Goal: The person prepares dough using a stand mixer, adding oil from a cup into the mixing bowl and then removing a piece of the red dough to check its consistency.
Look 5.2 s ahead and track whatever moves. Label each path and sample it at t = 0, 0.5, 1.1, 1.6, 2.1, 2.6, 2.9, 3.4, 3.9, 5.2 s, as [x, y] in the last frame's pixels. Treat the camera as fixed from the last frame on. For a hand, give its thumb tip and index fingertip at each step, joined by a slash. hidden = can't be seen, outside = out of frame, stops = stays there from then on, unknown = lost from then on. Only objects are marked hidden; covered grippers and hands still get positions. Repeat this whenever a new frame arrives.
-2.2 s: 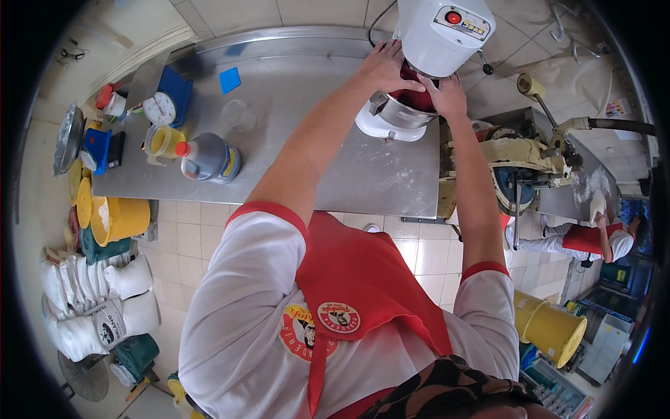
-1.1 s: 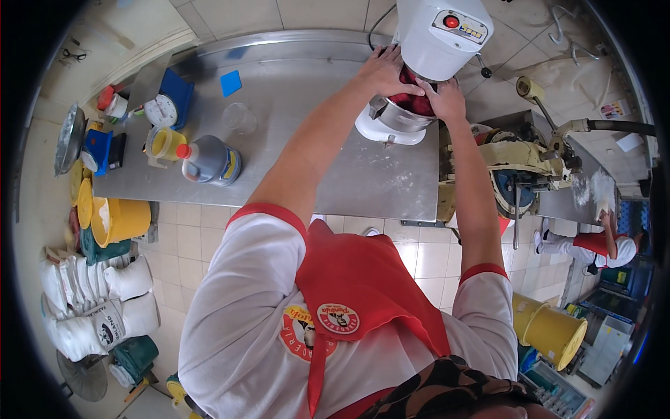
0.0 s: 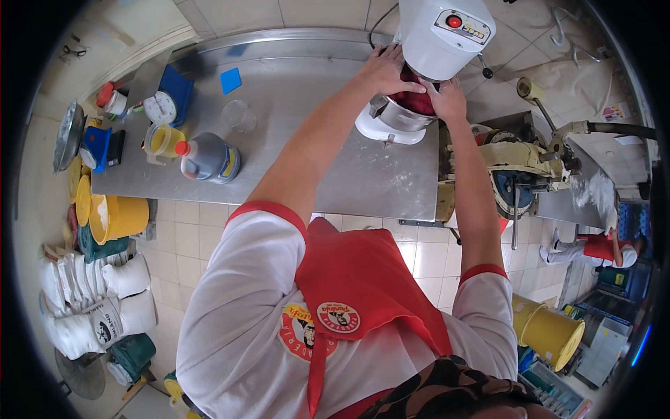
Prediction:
dark plastic jug with red cap: [209, 158] [209, 158] [209, 158] [209, 158] [209, 158] [209, 158] [209, 158] [209, 158] [206, 155] [128, 179]
left hand: [423, 93]/[407, 46] [359, 25]/[390, 35] unknown
right hand: [421, 79]/[442, 67] [414, 83]/[436, 67] [419, 80]/[437, 66] [414, 83]/[439, 66] [418, 81]/[442, 65] [423, 81]/[440, 68] [427, 79]/[436, 67] [445, 83]/[452, 75] [438, 89]/[448, 76] [439, 80]/[465, 82]

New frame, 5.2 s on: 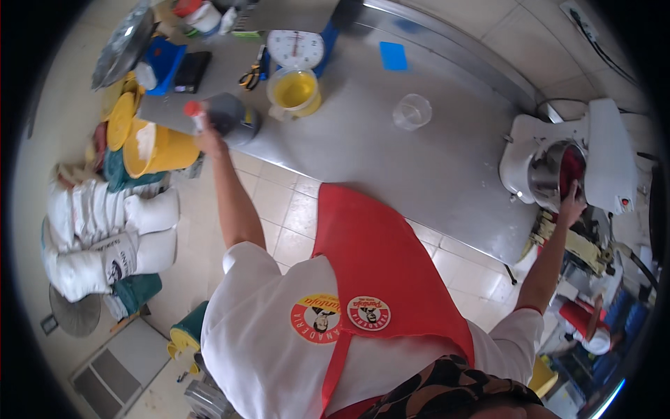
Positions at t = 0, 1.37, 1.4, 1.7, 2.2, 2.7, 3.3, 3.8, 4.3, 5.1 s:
dark plastic jug with red cap: [226, 118] [236, 110] stops
small piece of red dough: hidden hidden hidden hidden hidden hidden [537, 206] [476, 192] [505, 232] [501, 229]
left hand: [203, 112]/[209, 119] [402, 131]/[399, 112] [400, 133]/[396, 114] [363, 153]/[347, 144] [331, 198]/[325, 198] [319, 223]/[318, 224] [506, 186]/[511, 195] [484, 180]/[483, 184] [488, 191]/[472, 171] [327, 207]/[317, 205]
right hand: [575, 181]/[584, 187] [505, 240]/[515, 247] [502, 243]/[509, 250] [532, 235]/[534, 234] [559, 200]/[581, 197] [563, 202]/[570, 193] [535, 207]/[539, 197] [489, 207]/[495, 197] [523, 222]/[509, 226] [497, 230]/[508, 224]

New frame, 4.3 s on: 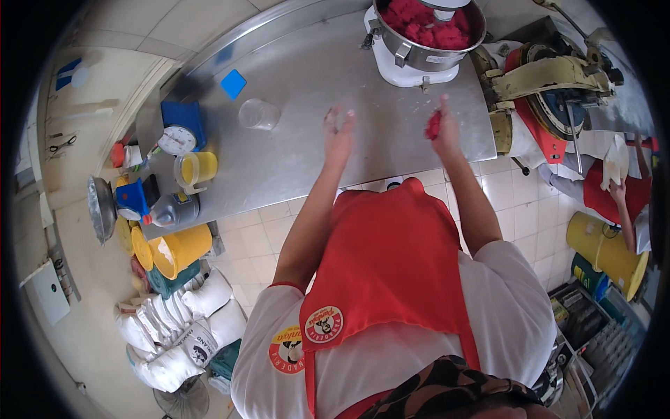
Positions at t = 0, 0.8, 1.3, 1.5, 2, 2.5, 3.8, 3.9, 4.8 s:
small piece of red dough: [433, 126] [445, 123] [453, 105] [432, 128] [451, 121] [452, 118] [438, 123] [437, 122] [442, 124]
left hand: [352, 113]/[337, 108] [280, 225]/[276, 227] [290, 248]/[287, 252] [293, 246]/[291, 251] [295, 244]/[293, 248] [304, 236]/[304, 240] [307, 231]/[307, 233] stops
right hand: [443, 99]/[433, 116] [440, 128]/[448, 113] [459, 80]/[480, 76] [423, 131]/[442, 113] [428, 102]/[450, 89] [453, 114]/[463, 101] [436, 132]/[440, 109] [435, 133]/[437, 112] [438, 113]/[434, 109]

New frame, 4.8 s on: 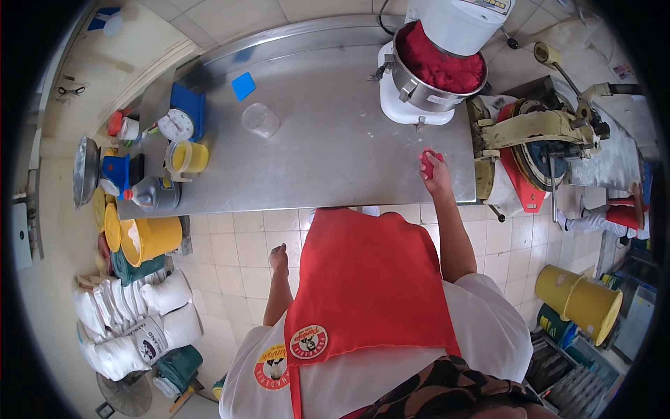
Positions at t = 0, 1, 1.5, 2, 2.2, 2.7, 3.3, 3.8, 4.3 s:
small piece of red dough: [429, 163] [426, 151] [400, 156] [383, 161] [373, 158] [370, 155] [374, 146] [367, 162] [372, 159]
left hand: [283, 242]/[282, 246] [283, 242]/[281, 246] [283, 242]/[283, 246] [282, 271]/[284, 274] [286, 286]/[285, 289] [280, 281]/[278, 285] [267, 246]/[267, 249] stops
right hand: [428, 153]/[425, 148] [447, 147]/[429, 136] [395, 151]/[395, 147] [388, 187]/[395, 158] [366, 164]/[370, 137] [359, 172]/[364, 145] [372, 152]/[376, 136] [365, 174]/[367, 152] [373, 166]/[380, 152]

